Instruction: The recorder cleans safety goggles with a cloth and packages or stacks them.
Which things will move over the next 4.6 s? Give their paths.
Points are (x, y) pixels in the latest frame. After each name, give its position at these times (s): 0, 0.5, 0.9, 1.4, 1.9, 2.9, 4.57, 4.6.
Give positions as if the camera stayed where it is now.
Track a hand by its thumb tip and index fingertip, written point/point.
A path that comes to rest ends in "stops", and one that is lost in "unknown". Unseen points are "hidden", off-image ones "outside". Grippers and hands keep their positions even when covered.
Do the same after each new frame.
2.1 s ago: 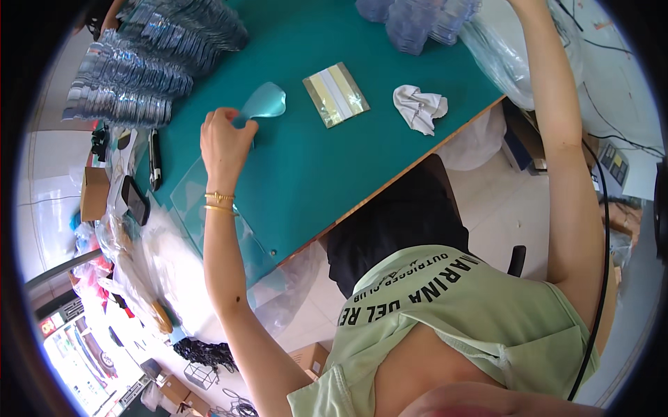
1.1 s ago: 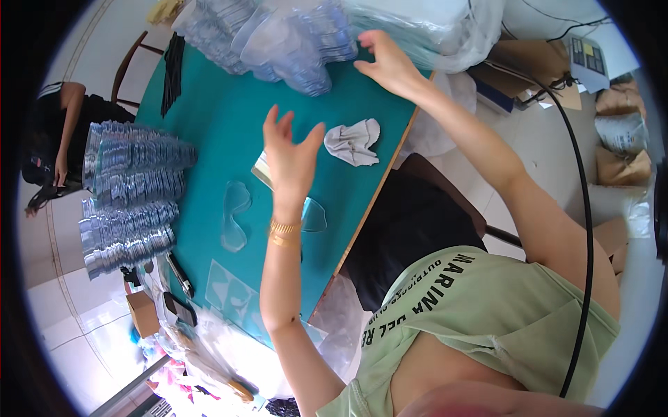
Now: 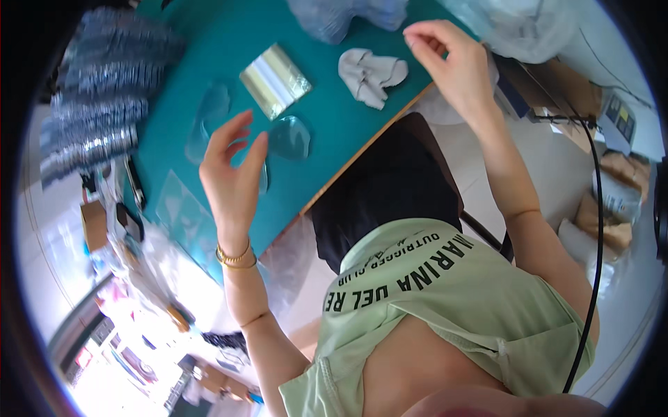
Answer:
white cleaning cloth: (371, 75) (356, 84) (284, 200) (285, 166) (309, 150) (397, 62) stops
clear goggle lens: (273, 140) (286, 144) (295, 151) (295, 173) (295, 169) (286, 166) stops
left hand: (269, 140)/(250, 115) (292, 195)/(249, 172) (307, 207)/(266, 188) (310, 208)/(269, 189) (309, 208)/(269, 189) (222, 281)/(214, 275) (241, 302)/(239, 293) (243, 301)/(243, 292)
right hand: (403, 50)/(406, 27) (359, 76)/(350, 62) (302, 187)/(287, 188) (299, 163)/(291, 162) (316, 147)/(312, 146) (329, 114)/(311, 112) (265, 282)/(249, 287) (270, 280)/(252, 280)

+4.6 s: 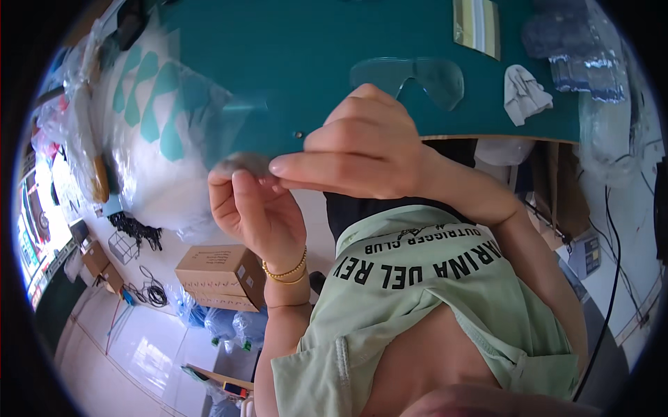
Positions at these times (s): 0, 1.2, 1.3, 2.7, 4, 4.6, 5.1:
shiny rectangular squeegee card: (476, 25) (476, 25) (476, 25) (476, 25) (473, 76) (474, 59) (474, 38)
goggle-shaped protective film: (250, 165) (403, 77) (403, 75) (404, 74) (403, 72) (419, 69) (416, 77)
left hand: (238, 180)/(239, 166) (350, 88)/(335, 77) (350, 88)/(333, 76) (351, 87)/(326, 68) (349, 84)/(323, 63) (361, 88)/(333, 57) (349, 103)/(304, 73)
right hand: (302, 172)/(298, 155) (461, 88)/(458, 95) (461, 88)/(457, 95) (465, 73)/(473, 83) (480, 84)/(498, 66) (449, 90)/(471, 68) (444, 92)/(457, 87)

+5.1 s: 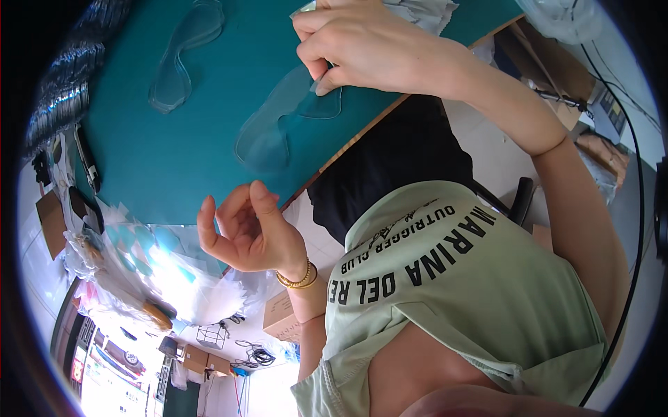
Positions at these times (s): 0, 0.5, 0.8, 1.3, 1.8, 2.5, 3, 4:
shiny rectangular squeegee card: (308, 13) (338, 33) (335, 21) (331, 35) (304, 56) (321, 61) (280, 71) (246, 124)
left hand: (253, 182)/(202, 197) (244, 169)/(200, 175) (245, 161)/(204, 163) (245, 160)/(205, 164) (243, 160)/(202, 164) (249, 156)/(185, 169) (242, 172)/(205, 171) (247, 167)/(217, 161)
right hand: (328, 91)/(335, 75) (346, 58)/(362, 11) (336, 37)/outside (345, 29)/(363, 7) (332, 70)/(345, 47) (331, 69)/(350, 50) (288, 74)/(306, 54) (259, 133)/(271, 104)

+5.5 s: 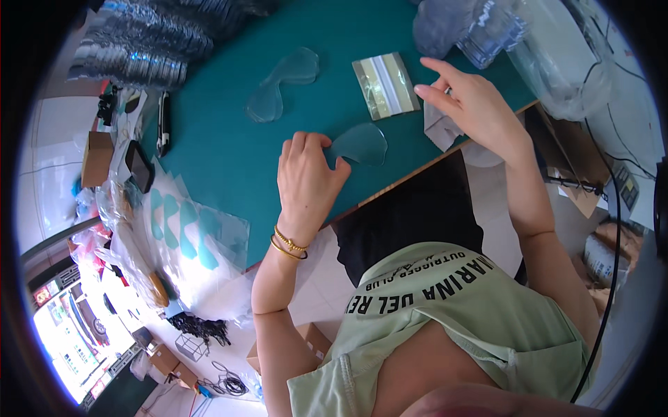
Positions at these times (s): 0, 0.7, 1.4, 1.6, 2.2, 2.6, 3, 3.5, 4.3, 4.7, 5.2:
white cleaning cloth: (439, 125) (439, 125) (439, 125) (439, 125) (439, 125) (389, 143) (327, 166) (370, 152) (329, 190) (380, 151) (466, 105)
clear goggle lens: (341, 146) (278, 71) (273, 77) (259, 104) stops
clear goggle lens: hidden hidden hidden hidden (332, 151) (336, 152) (331, 165) (335, 152) (331, 151) (335, 147) (336, 158)
goggle-shaped protective film: (341, 146) (274, 73) (269, 76) (271, 77) (271, 77) hidden hidden hidden hidden hidden hidden
left hand: (334, 157)/(322, 139) (275, 89)/(257, 76) (266, 112)/(235, 89) (275, 113)/(240, 87) (286, 170)/(261, 147) (329, 205)/(293, 169) (331, 202)/(301, 171) (332, 201)/(297, 171) (328, 200)/(294, 170) (329, 196)/(294, 167) (210, 239)/(187, 240)
right hand: (424, 86)/(428, 67) (511, 1)/outside (515, 12)/outside (499, 3)/outside (363, 165)/(356, 129) (403, 129)/(396, 113) (340, 160)/(334, 155) (376, 142)/(379, 136) (342, 187)/(338, 181) (385, 136)/(388, 133) (407, 94)/(398, 83)

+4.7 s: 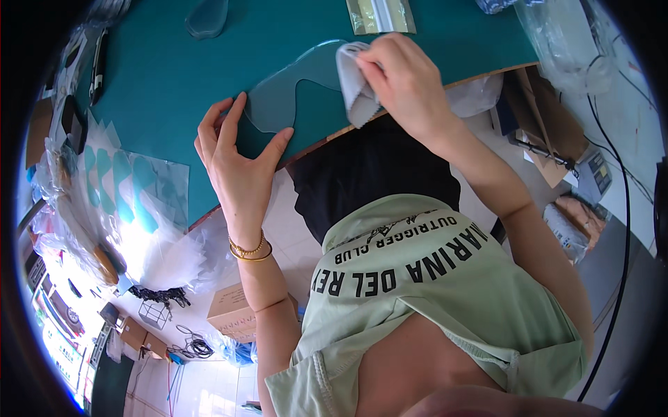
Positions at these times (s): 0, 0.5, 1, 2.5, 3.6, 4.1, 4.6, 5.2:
white cleaning cloth: (357, 81) (460, 47) stops
goggle-shaped protective film: hidden hidden hidden (115, 165) (351, 135) (304, 83) stops
clear film backing sheet: hidden hidden (132, 178) (179, 160) (155, 177) stops
left hand: (285, 136)/(243, 100) (147, 201)/(123, 207) (103, 197)/(102, 199) (132, 178)/(119, 147) (286, 177)/(274, 168) (258, 122)/(241, 112) (263, 126)/(238, 114) (265, 127)/(236, 115)
right hand: (364, 65)/(369, 61) (406, 17)/(397, 2) (213, 207)/(169, 192) (112, 125)/(114, 111) (398, 83)/(399, 80) (362, 58)/(368, 66) (358, 58)/(367, 67) unknown

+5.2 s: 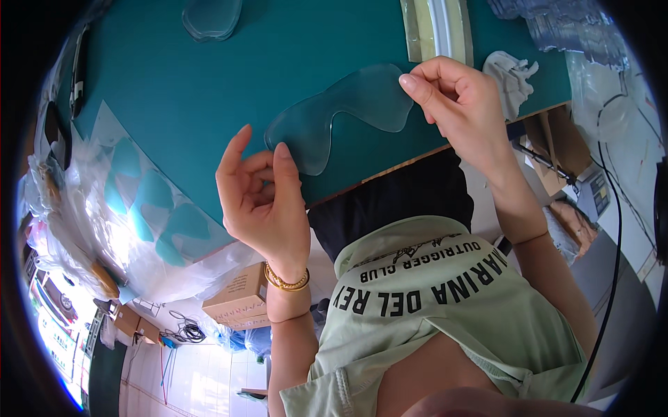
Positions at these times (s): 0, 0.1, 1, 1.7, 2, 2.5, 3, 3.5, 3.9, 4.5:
shiny rectangular squeegee card: (436, 28) (436, 28) (451, 41) (418, 74) (413, 73) (442, 66) (325, 71) (324, 64) (302, 91) (283, 87)
goggle-shaped protective film: (337, 103) (337, 103) (341, 99) (335, 104) (358, 122) (338, 104) (321, 114) (316, 119) stops
left hand: (284, 148)/(248, 131) (282, 147)/(247, 131) (283, 141)/(248, 123) (279, 139)/(244, 117) (335, 149)/(228, 113) (278, 152)/(224, 133) (274, 159)/(230, 137) (277, 154)/(238, 130) (270, 159)/(234, 135) (273, 152)/(237, 130)

